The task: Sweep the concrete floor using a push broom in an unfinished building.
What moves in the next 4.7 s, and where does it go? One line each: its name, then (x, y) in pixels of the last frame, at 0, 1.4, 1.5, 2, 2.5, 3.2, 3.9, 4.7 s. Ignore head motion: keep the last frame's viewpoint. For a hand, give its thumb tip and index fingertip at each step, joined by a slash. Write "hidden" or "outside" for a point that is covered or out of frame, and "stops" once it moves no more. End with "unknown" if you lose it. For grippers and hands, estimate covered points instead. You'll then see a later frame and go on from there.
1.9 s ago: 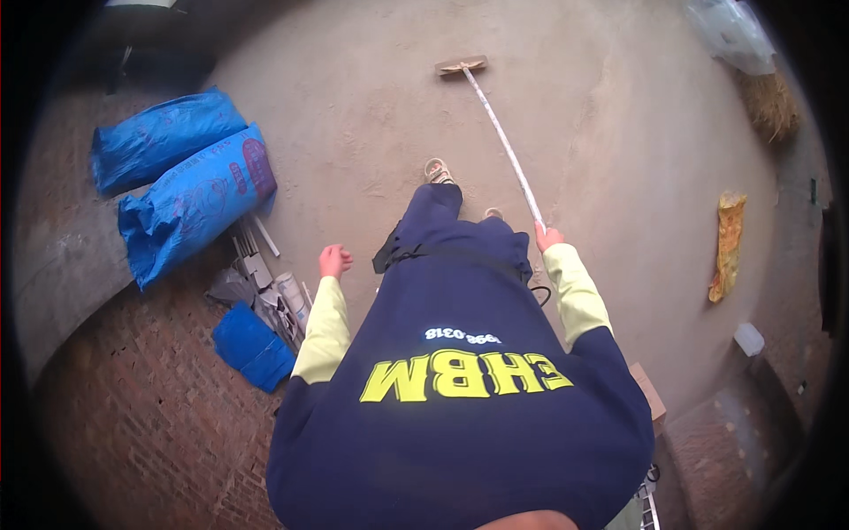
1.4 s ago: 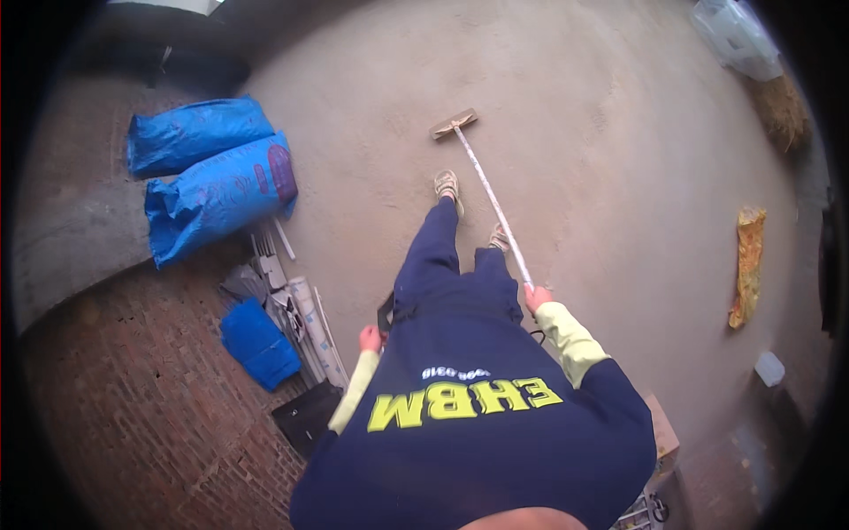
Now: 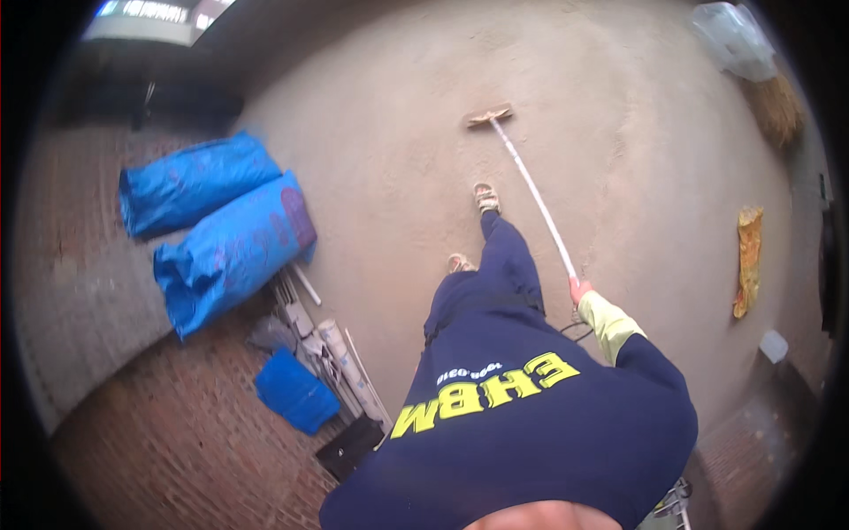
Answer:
long-handled push broom: (527, 179) (516, 139) (493, 157) (490, 166) (495, 117) (503, 54) (462, 92) (485, 74)
left hand: (407, 361)/(410, 360) (443, 196)/(443, 207) (488, 177)/(482, 197) (496, 184)/(495, 199) (489, 103)/(488, 117) (496, 72)/(494, 82) (470, 108)/(469, 120) (489, 93)/(486, 103)
right hand: (566, 275)/(571, 289) (552, 256)/(553, 271) (542, 282)/(546, 296) (514, 320)/(509, 338) (513, 210)/(509, 225) (513, 160)/(509, 174) (492, 207)/(489, 222) (501, 175)/(493, 191)

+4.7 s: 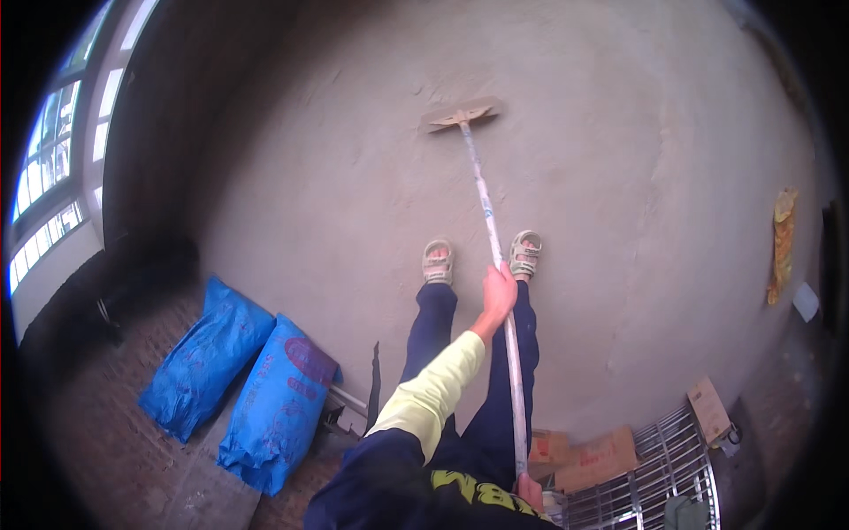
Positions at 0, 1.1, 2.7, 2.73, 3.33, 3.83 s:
long-handled push broom: (490, 223) (521, 192) (507, 169) (505, 170) (375, 188) (339, 131)
left hand: (503, 267)/(501, 279) (527, 204)/(527, 218) (510, 190)/(514, 212) (503, 186)/(509, 208) (385, 198)/(398, 217) (358, 143)/(373, 161)
right hand: (524, 477)/(516, 491) (578, 397)/(575, 402) (566, 432)/(561, 446) (563, 437)/(558, 449) (483, 404)/(489, 417) (484, 398)/(491, 410)

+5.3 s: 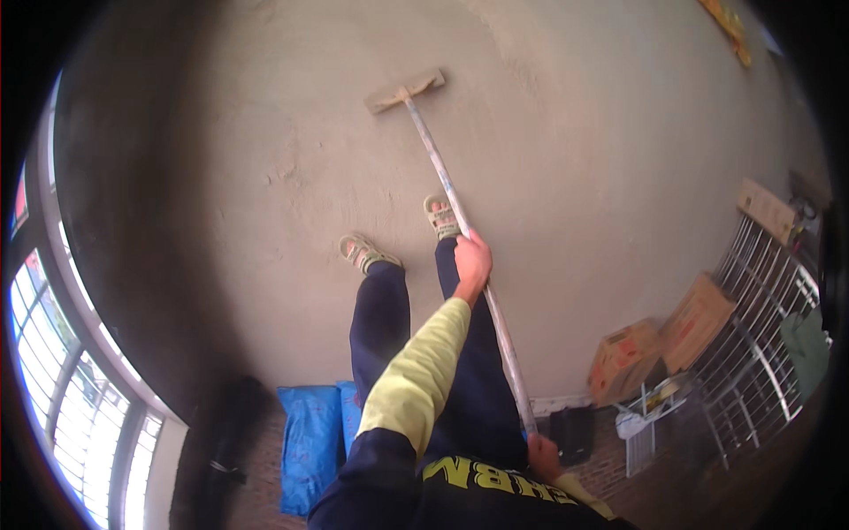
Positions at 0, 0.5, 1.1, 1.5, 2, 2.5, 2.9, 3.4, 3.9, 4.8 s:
long-handled push broom: (454, 203) (367, 138) (325, 320) (272, 328) (274, 292) (466, 240) (461, 216) (363, 225) (372, 271) (376, 262)
left hand: (474, 229)/(471, 242) (376, 139)/(377, 154) (349, 306)/(366, 309) (255, 286)/(270, 289) (312, 267)/(323, 271) (484, 252)/(475, 260) (476, 232)/(464, 238) (374, 246)/(359, 244) (379, 301)/(372, 307) (390, 300)/(383, 306)
right hand: (533, 434)/(531, 443) (503, 376)/(509, 383) (487, 442)/(498, 449) (346, 403)/(358, 411) (447, 428)/(456, 434) (545, 452)/(543, 459) (537, 417)/(536, 426) (453, 382)/(450, 378) (476, 308)/(475, 300) (477, 312)/(470, 307)

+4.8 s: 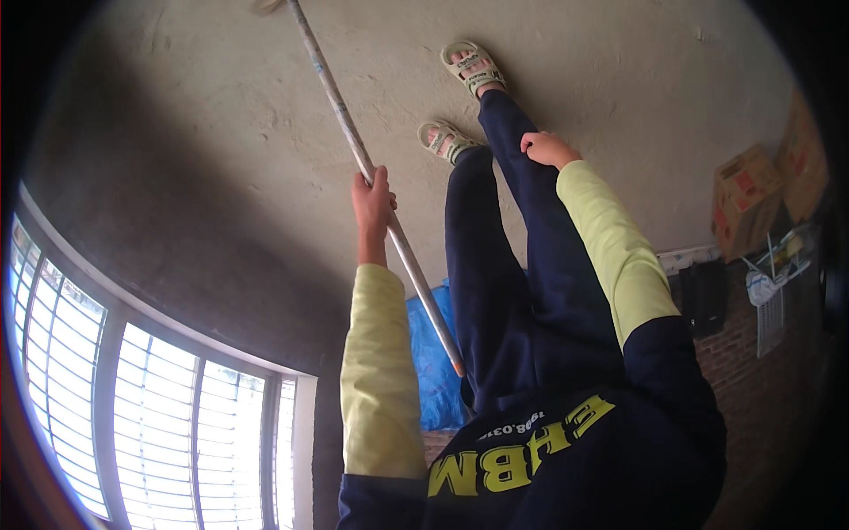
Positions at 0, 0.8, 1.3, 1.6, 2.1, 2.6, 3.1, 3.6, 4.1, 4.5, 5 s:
long-handled push broom: (350, 132) (400, 223) (311, 181) (198, 172) hidden hidden hidden hidden hidden hidden hidden
left hand: (387, 168)/(387, 178) (446, 339)/(456, 345) (396, 228)/(412, 231) (265, 193)/(290, 201) outside/(220, 21) unknown
right hand: (536, 150)/(528, 147) (645, 259)/(643, 263) (713, 270)/(710, 266) (752, 157)/(744, 155) unknown

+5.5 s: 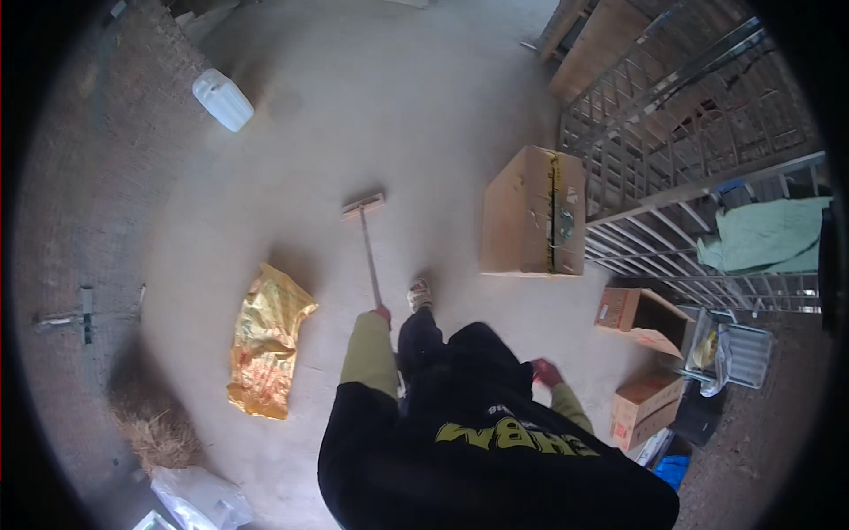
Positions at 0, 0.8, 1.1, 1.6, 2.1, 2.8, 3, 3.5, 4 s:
long-handled push broom: (370, 262) (386, 152) (361, 84) (384, 75) (385, 74) (381, 125) (378, 62) (405, 6) (440, 24)
left hand: (380, 305)/(382, 322) (401, 187)/(396, 203) (376, 103)/(375, 115) (386, 95)/(384, 110) (410, 93)/(408, 109) (423, 153)/(419, 159) (414, 84)/(411, 85) (441, 16)/(447, 15) (442, 21)/(446, 30)
right hand: (532, 368)/(529, 363) (547, 176)/(547, 181) (535, 133)/(537, 139) (547, 95)/(549, 99) (536, 35)/(535, 40) (444, 46)/(449, 54) (413, 40)/(423, 58) (474, 1)/(474, 2) outside

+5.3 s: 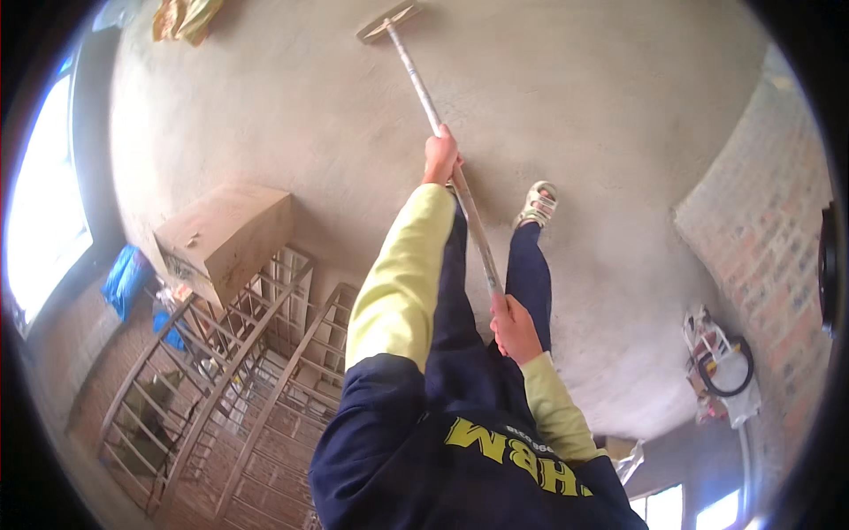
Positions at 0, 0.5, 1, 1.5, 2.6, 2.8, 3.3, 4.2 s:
long-handled push broom: (428, 106) (479, 91) (582, 186) outside outside outside outside outside
left hand: (446, 126)/(454, 147) (492, 116)/(494, 141) (597, 248)/(591, 268) outside/(480, 5) outside outside outside outside
right hand: (500, 299)/(495, 320) (513, 291)/(506, 310) (584, 421)/(578, 428) (580, 75)/(586, 105) outside outside outside unknown

